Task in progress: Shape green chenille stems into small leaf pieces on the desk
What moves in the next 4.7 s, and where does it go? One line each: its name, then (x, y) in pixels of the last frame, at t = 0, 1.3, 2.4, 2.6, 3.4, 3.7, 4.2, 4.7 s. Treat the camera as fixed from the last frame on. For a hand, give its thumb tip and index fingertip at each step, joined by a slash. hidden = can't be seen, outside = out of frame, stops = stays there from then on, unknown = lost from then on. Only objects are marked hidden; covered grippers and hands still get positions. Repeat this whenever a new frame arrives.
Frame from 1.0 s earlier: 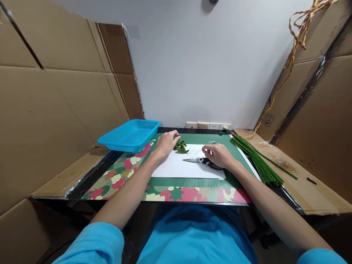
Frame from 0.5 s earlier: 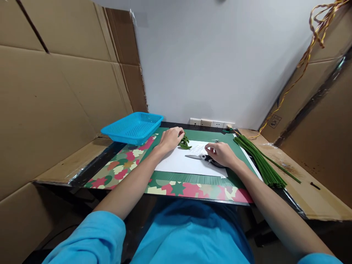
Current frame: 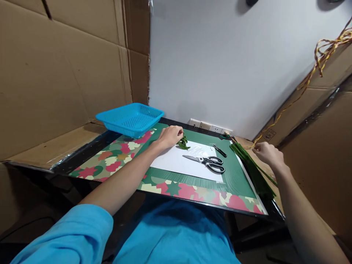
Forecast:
single green chenille stem: (261, 169) (264, 144) (219, 140) (220, 140) (212, 145) (209, 146) (203, 152) (200, 153)
left hand: (181, 134)/(182, 136) (187, 137)/(191, 139) (202, 143)/(202, 143) (203, 143)/(200, 143) (201, 136)/(196, 137) (199, 134)/(193, 136) (197, 133)/(192, 134) (196, 132)/(191, 132)
right hand: (252, 149)/(252, 151) (262, 147)/(263, 146) (218, 134)/(219, 133) (218, 135)/(218, 133) (211, 142)/(217, 128) (209, 143)/(214, 129) (202, 149)/(199, 133) (201, 151)/(195, 135)

